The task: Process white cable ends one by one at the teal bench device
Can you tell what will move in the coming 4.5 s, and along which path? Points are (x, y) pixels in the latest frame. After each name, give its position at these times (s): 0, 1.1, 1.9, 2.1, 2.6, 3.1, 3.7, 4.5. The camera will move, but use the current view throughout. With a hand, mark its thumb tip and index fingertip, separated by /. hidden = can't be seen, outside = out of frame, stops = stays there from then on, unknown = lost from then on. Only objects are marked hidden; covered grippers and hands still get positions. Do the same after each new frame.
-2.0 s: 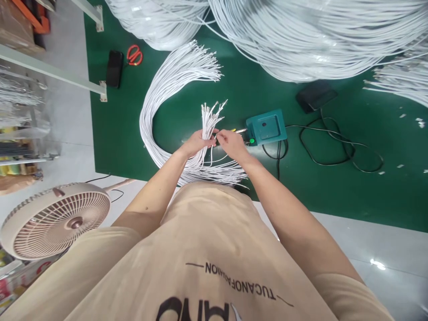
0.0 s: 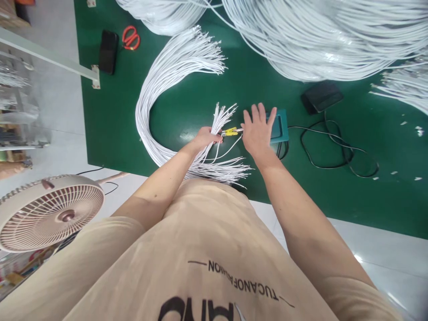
bundle of white cables: (217, 124) (205, 125) (199, 121) (201, 123) (202, 125) (201, 125) (202, 126) (212, 123)
left hand: (224, 139)/(222, 133) (215, 140)/(214, 132) (213, 141)/(204, 134) (214, 143)/(207, 136) (214, 143)/(208, 138) (215, 144)/(209, 138) (214, 143)/(210, 131) (221, 139)/(220, 130)
right hand: (242, 123)/(242, 112) (209, 152)/(209, 157) (212, 135)/(212, 139) (209, 133)/(213, 135) (212, 132)/(214, 136) (217, 128)/(214, 133) (217, 130)/(214, 134) (230, 131)/(227, 129)

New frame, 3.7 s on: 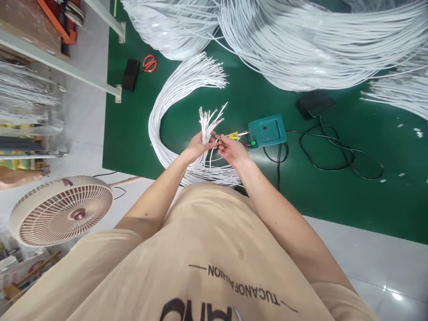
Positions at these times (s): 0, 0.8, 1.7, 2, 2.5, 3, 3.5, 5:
bundle of white cables: (207, 129) (216, 128) (221, 129) (221, 129) (213, 127) (211, 128) (211, 129) (208, 131)
left hand: (218, 144)/(214, 135) (224, 142)/(223, 135) (226, 144)/(225, 139) (226, 144)/(225, 139) (220, 141)/(220, 134) (220, 142)/(219, 133) (220, 144)/(216, 139) (218, 149)/(211, 144)
right hand: (220, 133)/(218, 137) (232, 135)/(229, 134) (235, 134)/(233, 134) (247, 128)/(250, 115) (210, 158)/(209, 161) (211, 162)/(210, 163) (210, 165)/(213, 166) (216, 135)/(219, 138)

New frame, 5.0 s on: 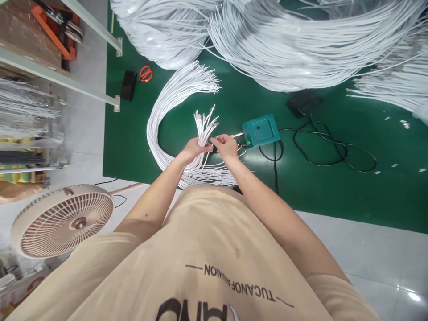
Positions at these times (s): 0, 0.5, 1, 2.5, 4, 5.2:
left hand: (214, 150)/(207, 146) (214, 147)/(207, 145) (213, 147)/(206, 145) (216, 147)/(219, 137) (218, 146)/(217, 138) (216, 147)/(216, 137)
right hand: (211, 137)/(215, 140) (214, 139)/(213, 138) (213, 139)/(216, 139) (227, 135)/(225, 135) (228, 135)/(228, 128) (228, 136)/(226, 135)

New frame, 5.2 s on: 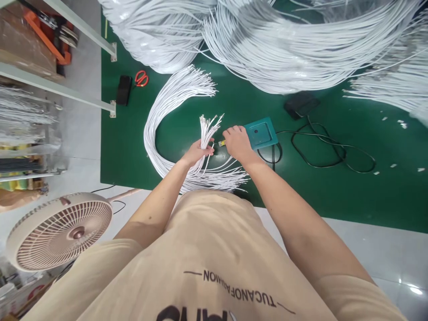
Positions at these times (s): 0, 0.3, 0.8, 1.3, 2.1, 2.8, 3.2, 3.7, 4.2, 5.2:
bundle of white cables: (206, 136) (210, 135) (214, 136) (208, 134) (199, 140) (188, 136) (188, 137) stops
left hand: (214, 151)/(213, 141) (216, 151)/(216, 141) (219, 151)/(219, 143) (216, 150)/(214, 141) (209, 151)/(208, 147) (203, 148)/(196, 144) (204, 150)/(194, 147) stops
right hand: (226, 140)/(223, 139) (231, 141)/(227, 139) (228, 140)/(224, 139) (232, 136)/(231, 127) (209, 149)/(206, 151) (200, 156)/(200, 161) (200, 140)/(202, 141) (201, 143)/(204, 146) (199, 141)/(204, 146) (201, 144)/(202, 142)

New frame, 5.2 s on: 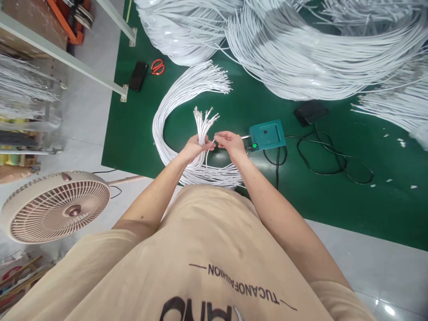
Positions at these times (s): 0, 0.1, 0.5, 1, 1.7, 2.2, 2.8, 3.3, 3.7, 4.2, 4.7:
bundle of white cables: (202, 130) (203, 130) (201, 131) (200, 131) (200, 130) (202, 131) (200, 130) (205, 131) (207, 130) (217, 129) (222, 131)
left hand: (215, 145)/(207, 141) (215, 145)/(207, 141) (214, 146)/(208, 142) (214, 145)/(206, 142) (213, 145)/(206, 141) (215, 146)/(207, 142) (214, 145)/(209, 140) (213, 150)/(218, 137) (215, 148)/(219, 136) (224, 144)/(223, 136) (228, 145)/(225, 138)
right hand: (214, 136)/(215, 135) (214, 135)/(216, 136) (215, 138)/(217, 138) (217, 138)/(213, 135) (221, 134)/(219, 136) (216, 137)/(216, 138) (214, 136)/(215, 139) (217, 142)/(214, 147) (220, 135)/(219, 140) (234, 137)/(230, 137) (237, 136)/(232, 139)

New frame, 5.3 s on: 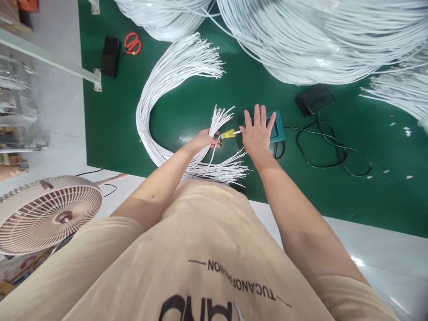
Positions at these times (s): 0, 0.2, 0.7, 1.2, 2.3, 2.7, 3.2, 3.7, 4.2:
bundle of white cables: (215, 126) (208, 122) (201, 124) (196, 129) (192, 126) stops
left hand: (221, 142)/(218, 134) (217, 140)/(216, 131) (211, 140)/(210, 133) (209, 145)/(207, 132) (208, 146)/(197, 140) (208, 147)/(199, 142) (208, 145)/(197, 141) stops
right hand: (242, 126)/(246, 111) (229, 132)/(229, 122) (211, 168)/(211, 169) (207, 133)/(207, 136) (205, 130)/(205, 133) (203, 132)/(205, 136) (208, 136)/(205, 129) (207, 133)/(206, 134) (211, 132)/(208, 129)

